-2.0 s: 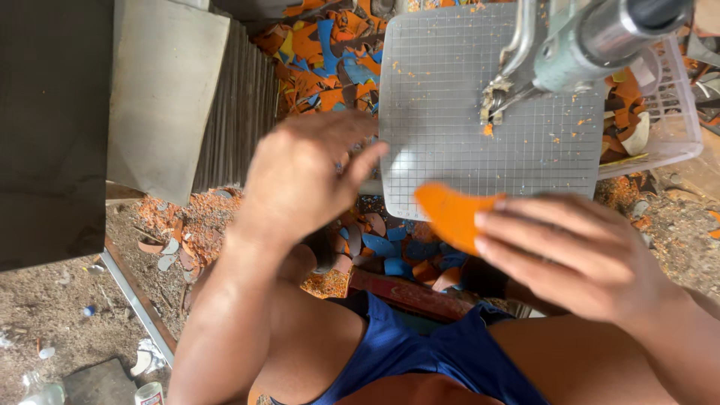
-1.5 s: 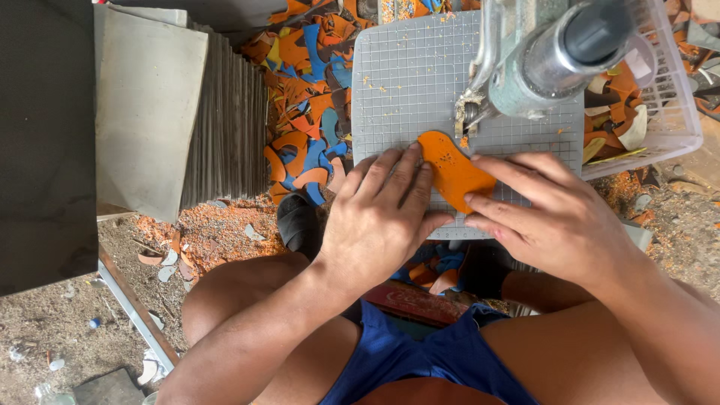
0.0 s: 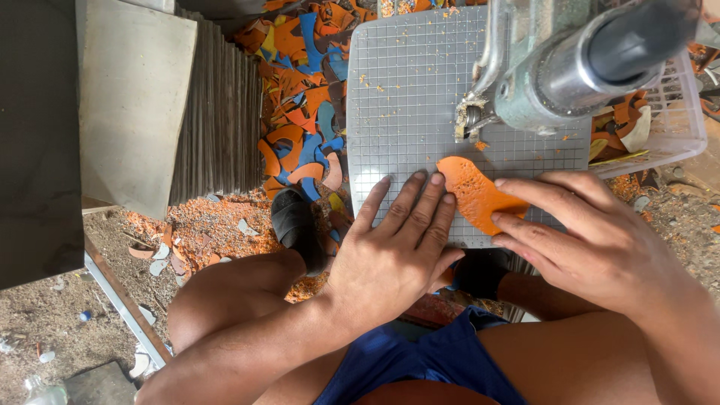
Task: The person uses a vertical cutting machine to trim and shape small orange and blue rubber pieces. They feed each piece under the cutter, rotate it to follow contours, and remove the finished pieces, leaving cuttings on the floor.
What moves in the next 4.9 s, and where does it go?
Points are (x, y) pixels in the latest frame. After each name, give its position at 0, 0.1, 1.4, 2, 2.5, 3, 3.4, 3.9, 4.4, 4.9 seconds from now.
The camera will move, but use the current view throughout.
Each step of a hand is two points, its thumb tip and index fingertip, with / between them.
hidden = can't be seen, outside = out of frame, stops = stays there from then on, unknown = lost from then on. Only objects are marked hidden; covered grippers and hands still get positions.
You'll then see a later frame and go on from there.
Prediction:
orange rubber piece: (478, 196) (478, 196) (482, 192) (477, 177) (476, 173) (480, 178) (478, 174) (473, 173) (469, 166) (466, 162)
left hand: (457, 255)/(447, 196) (458, 256)/(447, 196) (464, 270)/(451, 205) (475, 265)/(448, 186) (480, 264)/(450, 185) (483, 266)/(453, 189) (486, 256)/(453, 186) (455, 216)/(442, 178) (443, 195)/(436, 161) (437, 182)/(434, 149)
right hand: (506, 245)/(503, 219) (507, 246)/(505, 219) (515, 234)/(508, 222) (504, 228)/(494, 198) (509, 223)/(494, 195) (520, 225)/(502, 201) (519, 220)/(493, 196) (504, 221)/(481, 190) (490, 216)/(476, 188) (477, 209)/(467, 179)

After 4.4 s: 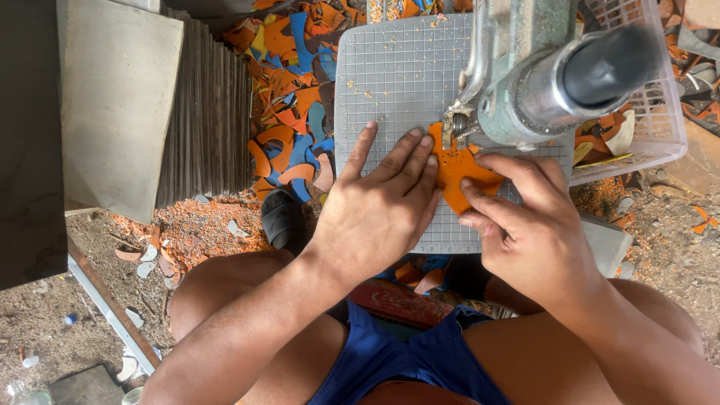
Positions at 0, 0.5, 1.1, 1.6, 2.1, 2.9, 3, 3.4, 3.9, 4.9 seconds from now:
orange rubber piece: (459, 168) (457, 164) (450, 162) (452, 159) (449, 151) (444, 140) (445, 139) (435, 135) (434, 130) (435, 117)
left hand: (434, 196)/(428, 162) (428, 182)/(426, 150) (435, 178)/(423, 140) (467, 201)/(426, 169) (457, 192)/(422, 156) (440, 181)/(418, 137) (437, 180)/(419, 134) (434, 177)/(419, 139) (442, 170)/(416, 135) (443, 157)/(423, 115)
right hand: (479, 216)/(466, 188) (466, 209)/(457, 180) (459, 210)/(464, 172) (483, 189)/(495, 125) (481, 186)/(494, 135) (466, 179)/(495, 127) (468, 179)/(496, 125) (480, 179)/(501, 106) (475, 203)/(499, 106) (475, 196)/(487, 121)

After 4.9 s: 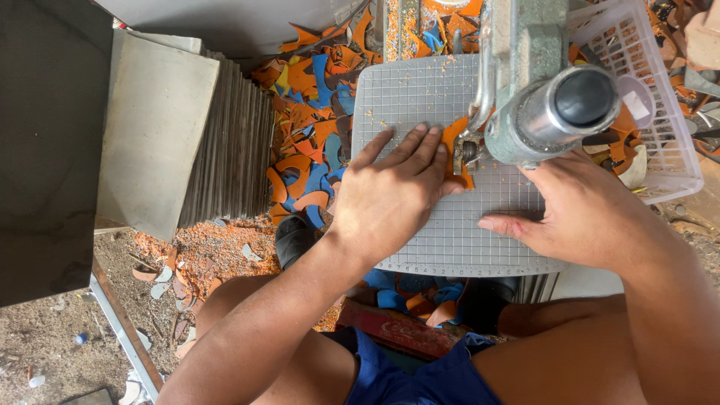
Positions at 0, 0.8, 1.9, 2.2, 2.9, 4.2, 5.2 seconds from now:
orange rubber piece: (452, 152) (454, 139) (468, 121) (468, 116) (469, 114) (463, 104) hidden
left hand: (459, 189)/(440, 149) (432, 170)/(436, 138) (450, 170)/(449, 134) (450, 168)/(450, 128) (448, 163)/(454, 122) (450, 153)/(459, 115) (344, 284)/(350, 265)
right hand: (489, 226)/(501, 156) (483, 215)/(496, 146) (477, 203)/(502, 163) (481, 198)/(502, 160) (485, 185)/(499, 153) (524, 168)/(520, 130) (623, 106)/(652, 73)

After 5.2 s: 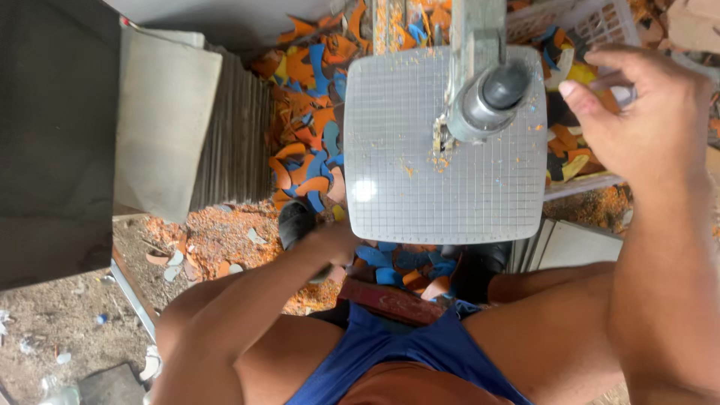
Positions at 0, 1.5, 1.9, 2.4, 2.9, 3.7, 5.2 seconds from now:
blue rubber piece: hidden (438, 214) (442, 179) (447, 179) (454, 175) (452, 175) (445, 165)
left hand: (343, 260)/(349, 244) (402, 224)/(419, 213) (429, 222)/(408, 177) (454, 222)/(416, 175) (466, 215)/(424, 178) (463, 208)/(423, 171) (434, 198)/(414, 153)
right hand: (576, 90)/(598, 60) (529, 174)/(533, 146) (487, 210)/(475, 184) (497, 203)/(472, 188) (506, 200)/(474, 182) (503, 196)/(484, 186) (494, 192)/(470, 173)

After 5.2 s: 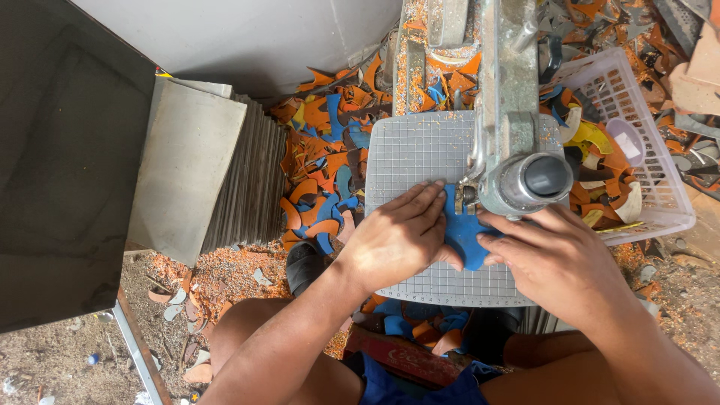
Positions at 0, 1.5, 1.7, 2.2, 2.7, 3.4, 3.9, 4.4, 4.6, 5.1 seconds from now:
blue rubber piece: (465, 231) (463, 226) (460, 224) (456, 218) (453, 215) (452, 210) (450, 210) (452, 208) stops
left hand: (455, 264)/(434, 219) (472, 266)/(436, 237) (467, 263)/(432, 234) (461, 258)/(430, 224) (455, 253)/(429, 217) (450, 245)/(430, 207) (468, 240)/(430, 196) (466, 240)/(433, 186) (461, 240)/(432, 184) (454, 233)/(436, 186)
right hand: (512, 259)/(489, 240) (491, 249)/(495, 204) (488, 248)/(497, 201) (483, 246)/(498, 198) (481, 242)/(495, 204) (474, 238)/(493, 198) (491, 259)/(499, 189) (488, 258)/(492, 206) (487, 255)/(490, 202) (487, 254)/(490, 211)

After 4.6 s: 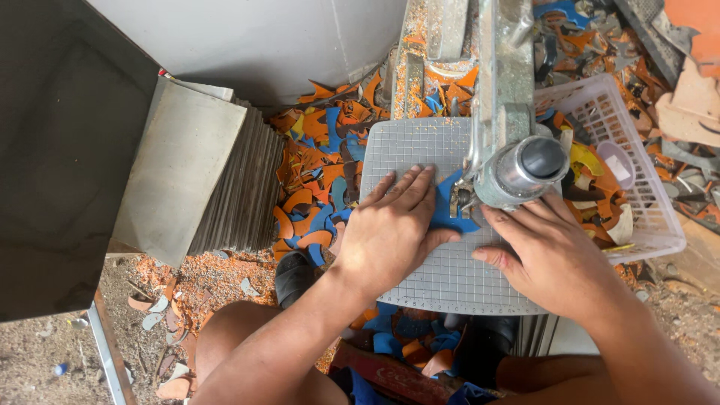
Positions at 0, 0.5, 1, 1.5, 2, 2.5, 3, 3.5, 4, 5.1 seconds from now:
blue rubber piece: (448, 206) (448, 202) (447, 199) (448, 196) (448, 193) (448, 190) (450, 185) (450, 179) (439, 164) (314, 180)
left hand: (454, 239)/(428, 182) (448, 232)/(432, 185) (446, 229)/(434, 181) (446, 228)/(435, 178) (447, 227)/(436, 176) (447, 225)/(436, 176) (445, 222)/(447, 180) (445, 221)/(448, 188) (438, 186)/(416, 157) (379, 284)/(361, 270)
right hand: (479, 256)/(484, 204) (479, 256)/(483, 213) (475, 255)/(486, 216) (473, 254)/(486, 214) (471, 251)/(486, 218) (472, 248)/(490, 225) (471, 246)/(490, 226) (472, 242)/(488, 219) (494, 246)/(507, 213) (588, 229)/(615, 208)

